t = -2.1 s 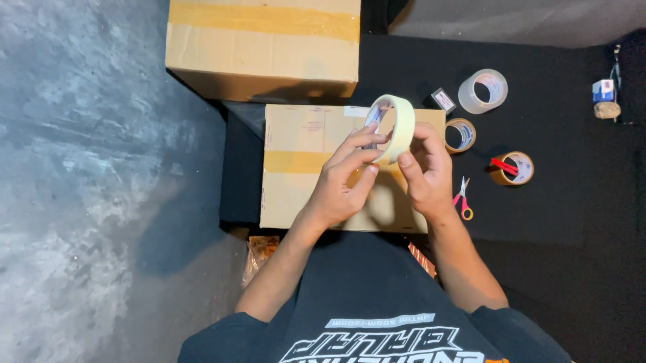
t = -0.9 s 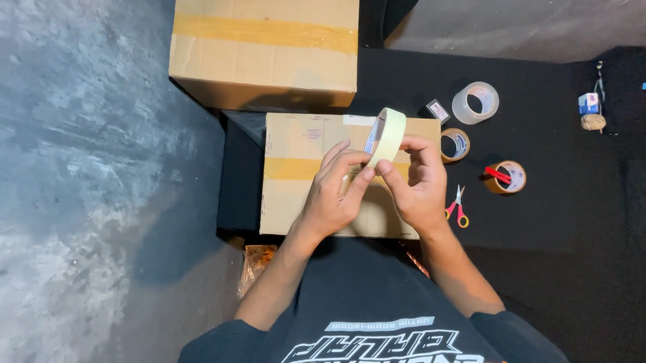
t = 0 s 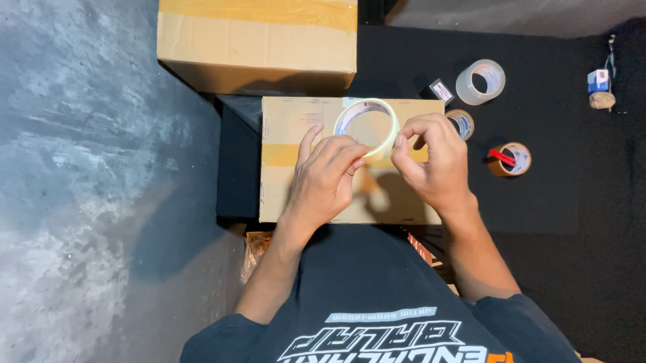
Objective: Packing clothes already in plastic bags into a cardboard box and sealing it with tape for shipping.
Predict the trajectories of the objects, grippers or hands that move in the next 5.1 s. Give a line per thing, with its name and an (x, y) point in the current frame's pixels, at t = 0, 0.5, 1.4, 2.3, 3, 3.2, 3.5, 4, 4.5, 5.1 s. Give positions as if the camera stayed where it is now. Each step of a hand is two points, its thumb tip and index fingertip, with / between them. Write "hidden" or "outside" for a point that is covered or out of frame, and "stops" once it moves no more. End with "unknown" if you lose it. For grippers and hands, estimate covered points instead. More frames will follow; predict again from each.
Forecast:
cream masking tape roll: (365, 129) (356, 126) (348, 157) (351, 203) (360, 217) (359, 216) (362, 201) (439, 197) (423, 199) (405, 208)
pink-handled scissors: (460, 188) (460, 188) (460, 188) (460, 188) (460, 188) (460, 188) (460, 188) (489, 191) (475, 192) (465, 187)
left hand: (362, 159)/(368, 152) (353, 154)/(358, 148) (332, 167)/(335, 166) (368, 200)/(366, 155) (377, 217)/(381, 164) (372, 210)/(374, 161) (364, 177)/(359, 141) (446, 197)/(457, 142) (433, 202)/(439, 132) (417, 217)/(433, 150)
right hand: (401, 135)/(404, 138) (380, 138)/(387, 135) (394, 137)/(396, 137) (389, 158)/(384, 152) (380, 153)/(373, 135) (418, 120)/(413, 113) (478, 160)/(475, 162) (445, 203)/(464, 196) (453, 203)/(461, 199) (464, 211)/(447, 195)

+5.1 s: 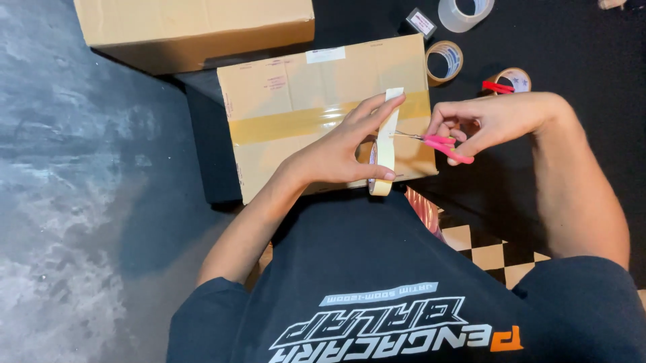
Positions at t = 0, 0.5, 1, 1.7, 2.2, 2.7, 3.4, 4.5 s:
cream masking tape roll: (381, 169) (379, 166) (361, 159) (348, 160) (360, 162) (389, 142) stops
pink-handled scissors: (429, 141) (413, 136) (444, 128) (439, 127) (434, 123) stops
short strip of masking tape: hidden (387, 109) (352, 83) (308, 83) (312, 88) (314, 95) (354, 135) (351, 129)
left hand: (395, 177)/(403, 99) (392, 174)/(399, 96) (372, 160)/(363, 78) (344, 150)/(310, 77) (357, 150)/(314, 80) (310, 148)/(315, 85) (342, 192)/(354, 140) (333, 145)/(320, 124)
right hand: (452, 159)/(432, 145) (437, 155)/(428, 146) (460, 150)/(442, 133) (433, 144)/(451, 134) (359, 149)/(351, 130) (383, 119)/(383, 95) (355, 138)/(344, 146) (357, 121)/(371, 108)

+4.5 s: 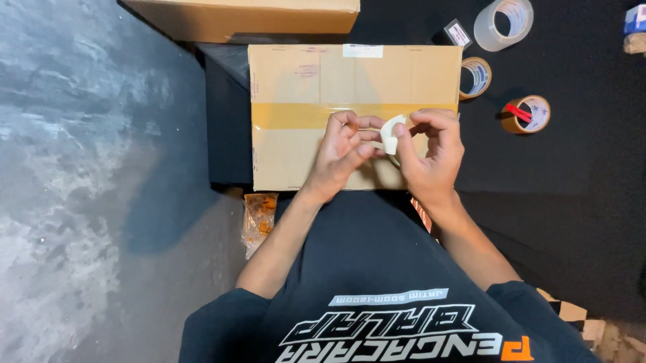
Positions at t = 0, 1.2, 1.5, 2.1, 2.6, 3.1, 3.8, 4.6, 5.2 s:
short strip of masking tape: (392, 133) (366, 86) (365, 51) (364, 44) (365, 45) (364, 47) (365, 51) (366, 65) (366, 65)
left hand: (372, 147)/(358, 123) (346, 88)/(349, 59) (347, 59)/(353, 29) (344, 49)/(344, 24) (348, 47)/(343, 25) (342, 45)/(338, 27) (356, 70)/(353, 38) (355, 72)/(345, 35) (356, 71)/(342, 39)
right hand: (399, 126)/(416, 116) (378, 97)/(383, 85) (386, 54)/(383, 52) (382, 45)/(380, 47) (382, 47)/(381, 46) (379, 47)/(389, 41) (373, 62)/(372, 42) (429, 60)/(430, 38) (481, 47)/(480, 34)

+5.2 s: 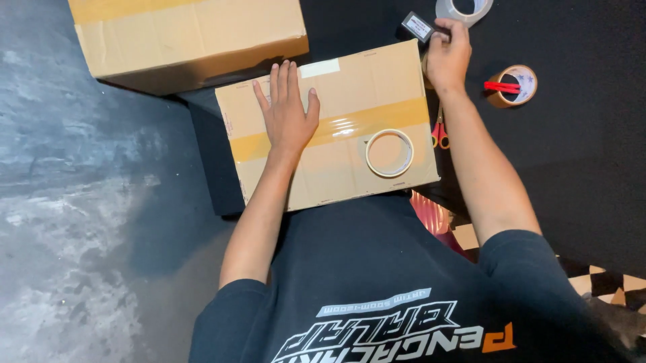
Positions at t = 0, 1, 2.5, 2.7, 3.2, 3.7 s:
black self-inking stamp: (419, 28) (452, 4) (342, 65) (332, 64) stops
left hand: (316, 89)/(297, 63) (322, 113)/(303, 88) (310, 98)/(290, 67) (322, 80)/(299, 41) (308, 39)/(327, 59) (304, 62)/(307, 48)
right hand: (440, 34)/(436, 22) (473, 15)/(418, 13) (347, 87)/(346, 51) (336, 89)/(336, 55) (318, 83)/(310, 40) (334, 80)/(317, 44)

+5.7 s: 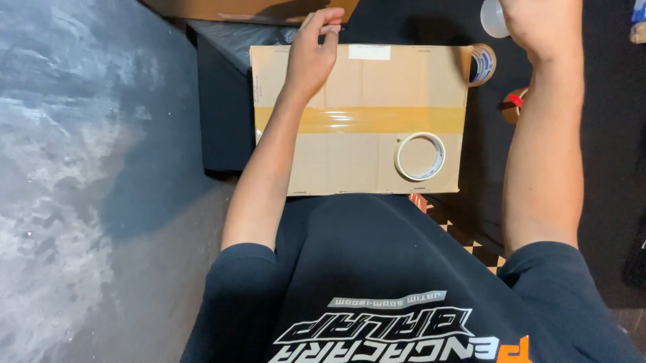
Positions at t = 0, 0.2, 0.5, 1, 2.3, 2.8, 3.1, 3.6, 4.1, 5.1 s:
black self-inking stamp: hidden (443, 14) (383, 29) (373, 33) hidden hidden hidden (445, 3) (416, 13) (420, 23)
left hand: (330, 31)/(342, 14) (331, 34)/(344, 18) (328, 37)/(343, 18) (329, 38)/(344, 19) (343, 43)/(353, 30) (364, 52)/(359, 37) (390, 43)/(353, 45) (339, 40)/(346, 47) (265, 12)/outside (294, 56)/(304, 51)

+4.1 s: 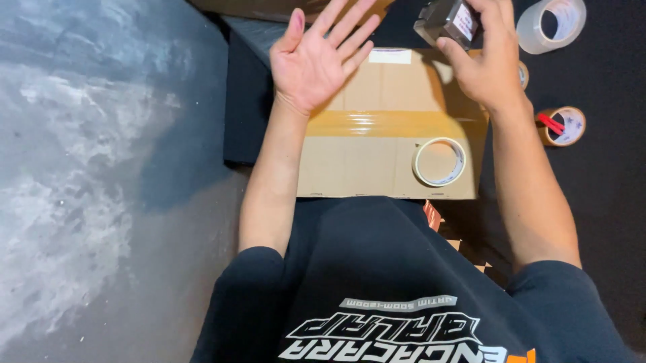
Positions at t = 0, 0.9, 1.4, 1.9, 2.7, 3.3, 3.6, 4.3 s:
black self-inking stamp: (449, 23) (452, 33) (398, 25) (385, 25) (454, 22) (490, 21) (494, 26) (494, 26)
left hand: (298, 12)/outside (322, 57)/(333, 52) (327, 51)/(326, 52) (325, 49)/(326, 50) (320, 50)/(322, 58) (303, 52)/(315, 29) (310, 40)/(319, 31) (332, 27)/(336, 16)
right hand: (444, 41)/(462, 0) (445, 51)/(467, 10) (400, 44)/(400, 0) (386, 45)/(380, 4) unknown

